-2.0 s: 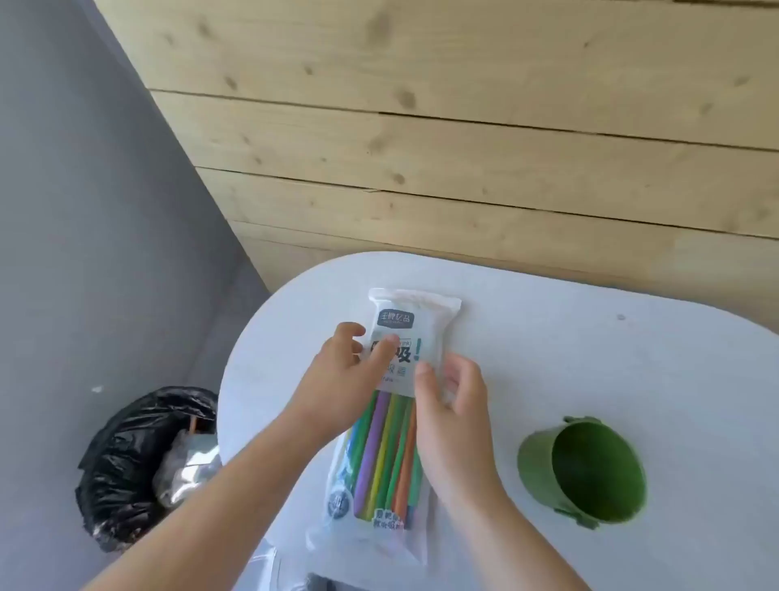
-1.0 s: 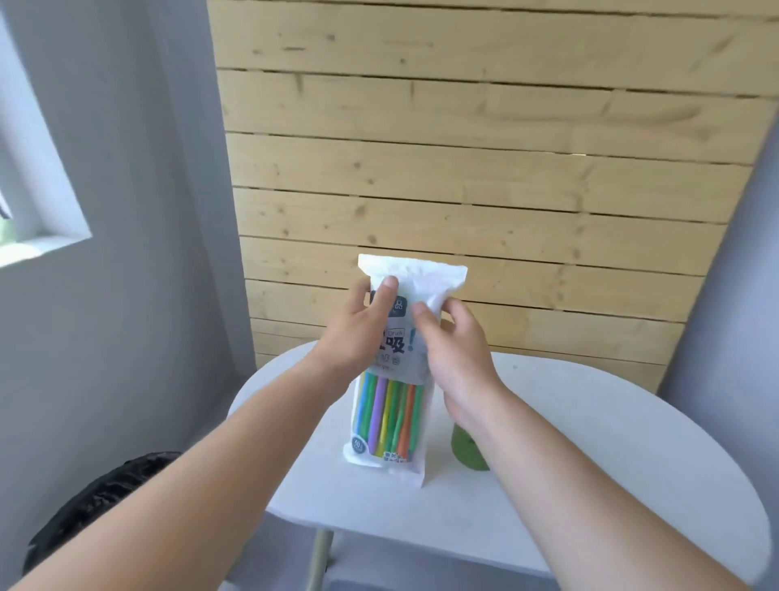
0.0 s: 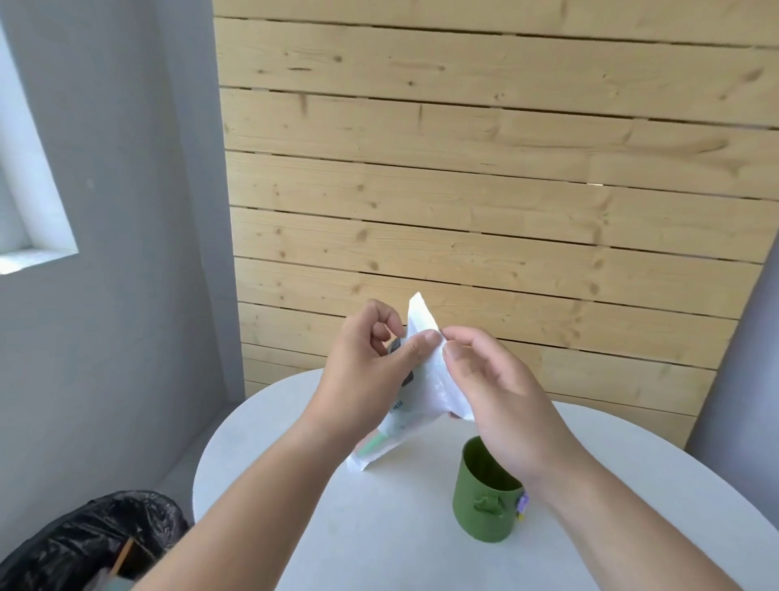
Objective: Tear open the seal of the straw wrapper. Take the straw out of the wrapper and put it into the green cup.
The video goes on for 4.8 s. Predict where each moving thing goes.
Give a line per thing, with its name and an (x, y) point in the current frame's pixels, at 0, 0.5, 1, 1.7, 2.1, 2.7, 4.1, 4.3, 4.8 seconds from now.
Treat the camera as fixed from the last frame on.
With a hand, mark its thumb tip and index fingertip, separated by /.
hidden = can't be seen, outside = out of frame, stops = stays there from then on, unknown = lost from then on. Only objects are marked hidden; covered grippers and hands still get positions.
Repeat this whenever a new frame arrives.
plastic straw wrapper: (411, 392) (403, 401) (398, 409) (399, 412) (401, 413) (393, 419) (431, 394) (428, 379) (388, 383)
left hand: (430, 334)/(400, 344) (431, 337)/(408, 352) (419, 347)/(413, 364) (420, 345)/(410, 366) (422, 355)/(416, 371) (414, 361)/(411, 388) (430, 352)/(421, 392) (417, 352)/(424, 421) (387, 319)/(445, 369)
right hand: (449, 341)/(429, 335) (435, 361)/(415, 339) (423, 362)/(408, 347) (431, 363)/(421, 377) (430, 364)/(415, 389) (417, 374)/(423, 403) (469, 342)/(453, 354) (496, 333)/(479, 341) (458, 363)/(440, 375)

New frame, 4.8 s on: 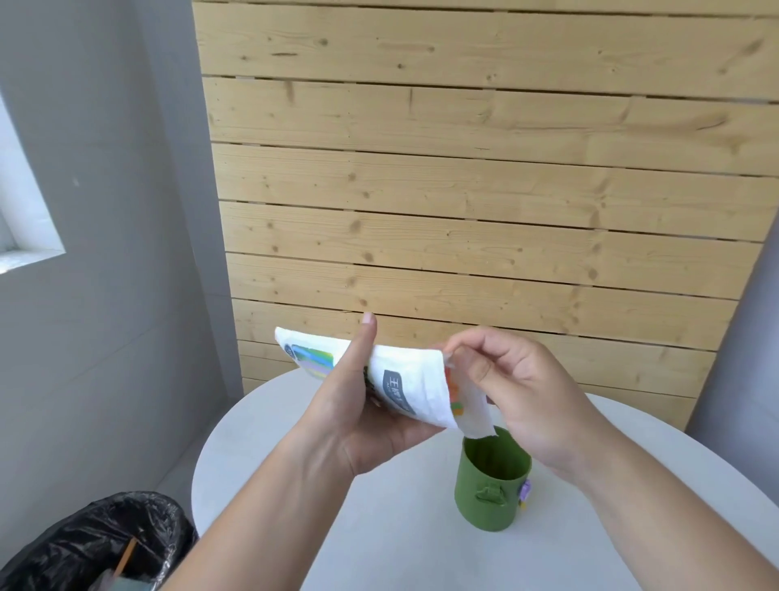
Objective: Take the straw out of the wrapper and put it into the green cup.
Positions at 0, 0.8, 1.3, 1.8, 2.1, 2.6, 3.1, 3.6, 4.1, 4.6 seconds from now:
plastic straw wrapper: (383, 375) (345, 291) (394, 252) (349, 317) (328, 342) (322, 356) (316, 353) (310, 354) (314, 358) (293, 361)
bunch of red, pink and green straws: hidden hidden hidden (489, 381) (478, 375) (472, 372) (468, 370) (466, 373) (475, 382) (531, 375)
left hand: (381, 310)/(442, 359) (400, 285)/(390, 288) (472, 294)/(425, 283) (403, 306)/(391, 310) (379, 319)/(371, 326) (371, 333)/(366, 340) (365, 331)/(354, 335) (360, 333)/(347, 339) (367, 336)/(345, 348) (348, 339)/(333, 347)
right hand: (454, 352)/(437, 365) (495, 350)/(454, 365) (481, 376)/(450, 365) (501, 348)/(487, 384) (501, 350)/(506, 392) (509, 348)/(515, 389) (516, 348)/(520, 383) (514, 351)/(508, 373) (516, 359)/(512, 386) (622, 349)/(617, 365)

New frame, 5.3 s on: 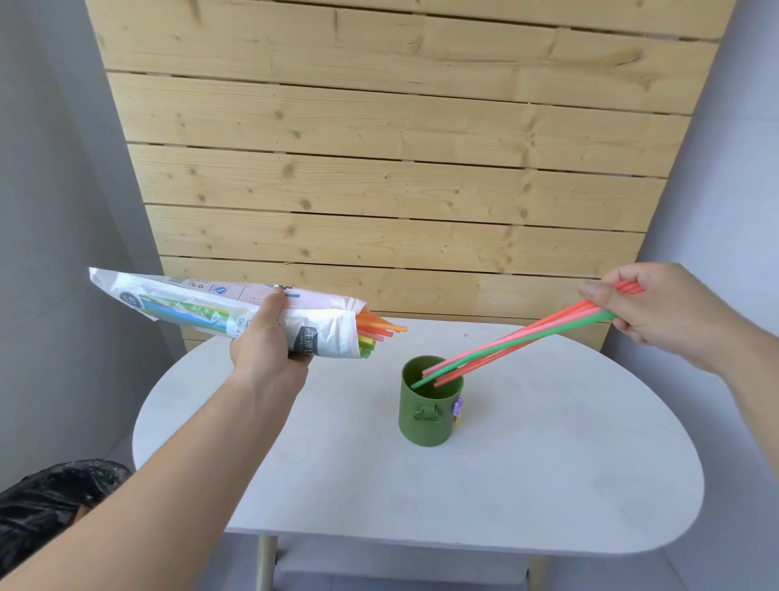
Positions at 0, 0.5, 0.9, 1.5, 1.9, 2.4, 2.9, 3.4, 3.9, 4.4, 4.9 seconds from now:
plastic straw wrapper: (236, 311) (254, 311) (250, 314) (259, 318) (251, 310) (247, 299) (237, 300) (240, 302) (235, 303) (222, 304) (233, 307)
bunch of red, pink and green straws: (526, 336) (480, 338) (455, 337) (440, 331) (448, 330) stops
bunch of orange and pink straws: hidden hidden hidden hidden hidden (375, 310) (376, 306) (383, 310) (387, 306) (461, 294) (516, 316)
left hand: (292, 287)/(280, 297) (307, 289)/(297, 297) (301, 293)/(293, 299) (307, 296)/(306, 302) (297, 284)/(295, 290) (299, 274)/(293, 280) (288, 275)/(280, 279) (295, 278)/(285, 283) (290, 279)/(279, 285) (278, 278)/(270, 286) (285, 281)/(277, 287)
right hand: (578, 286)/(585, 306) (500, 265)/(522, 289) (466, 266)/(480, 254) (444, 234)/(461, 229) (483, 211)/(494, 204) (383, 289)/(384, 313) (399, 286)/(397, 300) (413, 283)/(408, 299) (419, 289)/(415, 306) (530, 262)/(529, 276) (577, 265)/(575, 285)

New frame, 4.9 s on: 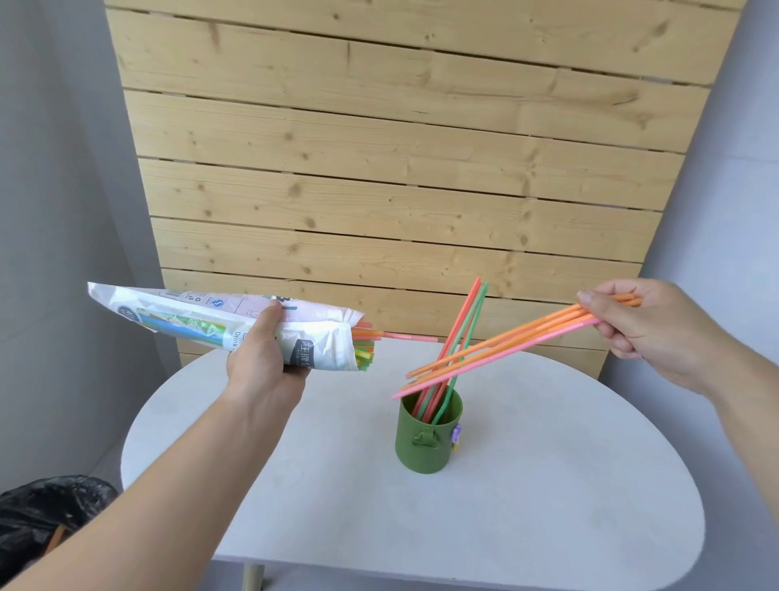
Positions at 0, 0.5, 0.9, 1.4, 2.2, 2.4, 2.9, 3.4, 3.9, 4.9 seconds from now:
plastic straw wrapper: (234, 324) (241, 325) (240, 324) (240, 325) (233, 326) (235, 323) (262, 296) (249, 292) (243, 305) (239, 322)
bunch of orange and pink straws: (517, 344) (495, 338) (484, 323) (440, 334) (434, 344) stops
bunch of mostly pink straws: hidden hidden hidden hidden hidden hidden (403, 339) (402, 341) (403, 334) (444, 319)
left hand: (288, 300)/(278, 305) (297, 302)/(288, 307) (295, 301)/(286, 307) (295, 303)/(285, 307) (284, 299)/(277, 304) (283, 294)/(278, 299) (314, 280)/(304, 283) (304, 279)/(286, 284) (299, 285)/(285, 295) (294, 299)/(284, 306)
right hand: (578, 295)/(576, 315) (545, 288)/(553, 305) (530, 269)/(544, 285) (463, 279)/(480, 290) (446, 243)/(459, 272) (478, 230)/(487, 270) (417, 315)/(406, 349) (422, 328)/(417, 351) (434, 316)/(429, 339) (508, 299)/(509, 313)

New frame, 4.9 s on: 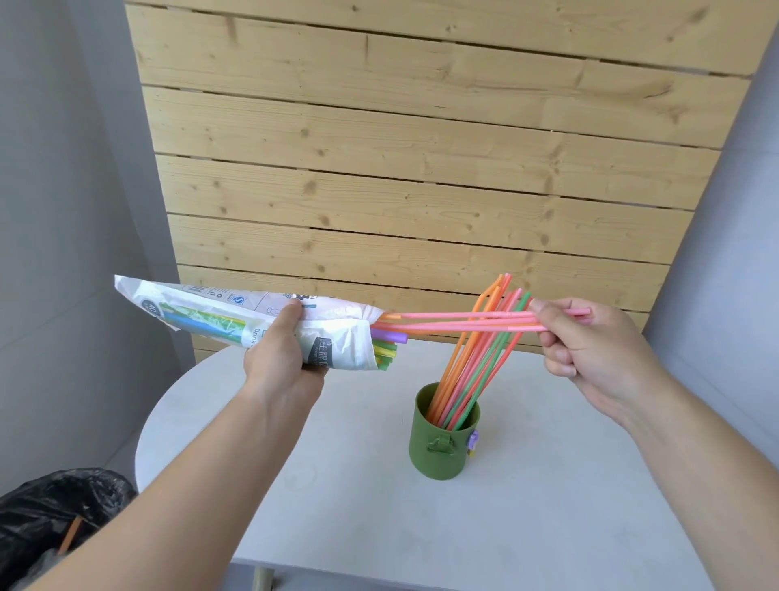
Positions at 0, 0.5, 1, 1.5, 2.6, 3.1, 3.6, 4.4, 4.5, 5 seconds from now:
plastic straw wrapper: (253, 320) (248, 323) (258, 321) (258, 324) (274, 295) (285, 305) (276, 312) (261, 323) (258, 322) (255, 324)
bunch of mostly pink straws: (463, 322) (524, 328) (513, 341) (457, 345) (450, 350) stops
bunch of purple, green and orange straws: hidden hidden hidden hidden (418, 363) (426, 371) (418, 362) (429, 330) (444, 324) (530, 307)
left hand: (309, 299)/(299, 305) (304, 300)/(295, 306) (314, 300)/(303, 307) (312, 302)/(302, 308) (329, 284)/(307, 287) (338, 294)/(312, 299) (327, 299)/(311, 309) (317, 304)/(307, 311) (314, 303)/(304, 311) (308, 304)/(296, 312)
right hand: (532, 303)/(532, 317) (577, 288)/(589, 306) (540, 279)/(561, 291) (441, 276)/(470, 277) (435, 323)/(410, 364) (441, 338)/(424, 367) (430, 338)/(423, 357) (490, 301)/(492, 329) (511, 289)/(515, 315) (572, 250)/(598, 271)

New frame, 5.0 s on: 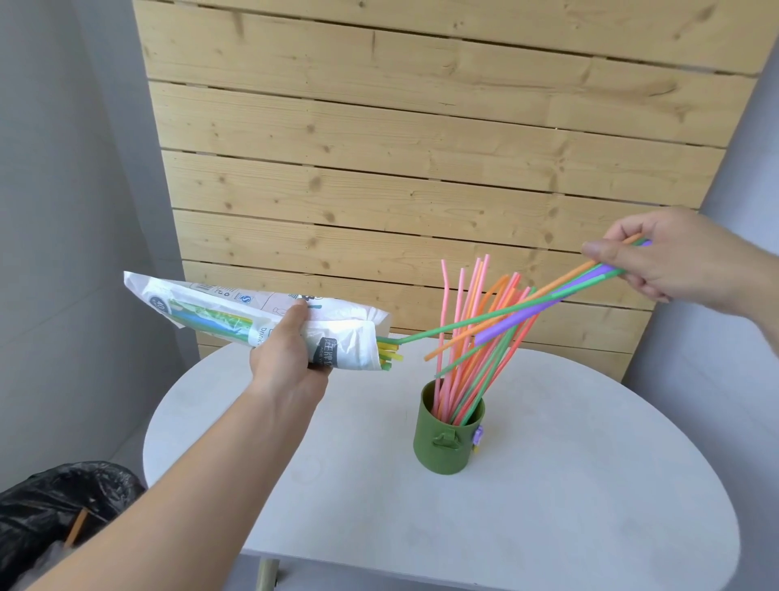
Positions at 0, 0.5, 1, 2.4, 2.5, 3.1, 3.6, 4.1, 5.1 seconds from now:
plastic straw wrapper: (262, 319) (268, 319) (268, 319) (291, 303) (293, 304) (277, 292) (274, 313) (270, 315) (261, 306)
bunch of purple, green and orange straws: (536, 303) (530, 328) (471, 351) (463, 330) stops
left hand: (314, 299)/(302, 308) (320, 300)/(308, 308) (320, 300)/(310, 307) (345, 289)/(332, 295) (347, 291)/(334, 296) (335, 283)/(318, 287) (330, 301)/(318, 305) (326, 301)/(312, 309) (317, 293)/(298, 303)
right hand: (579, 247)/(603, 268) (554, 266)/(584, 279) (459, 294)/(491, 295) (433, 337)/(423, 371) (430, 335)/(426, 373) (435, 340)/(424, 352) (450, 328)/(445, 344) (449, 331)/(444, 346) (444, 347)/(444, 355)

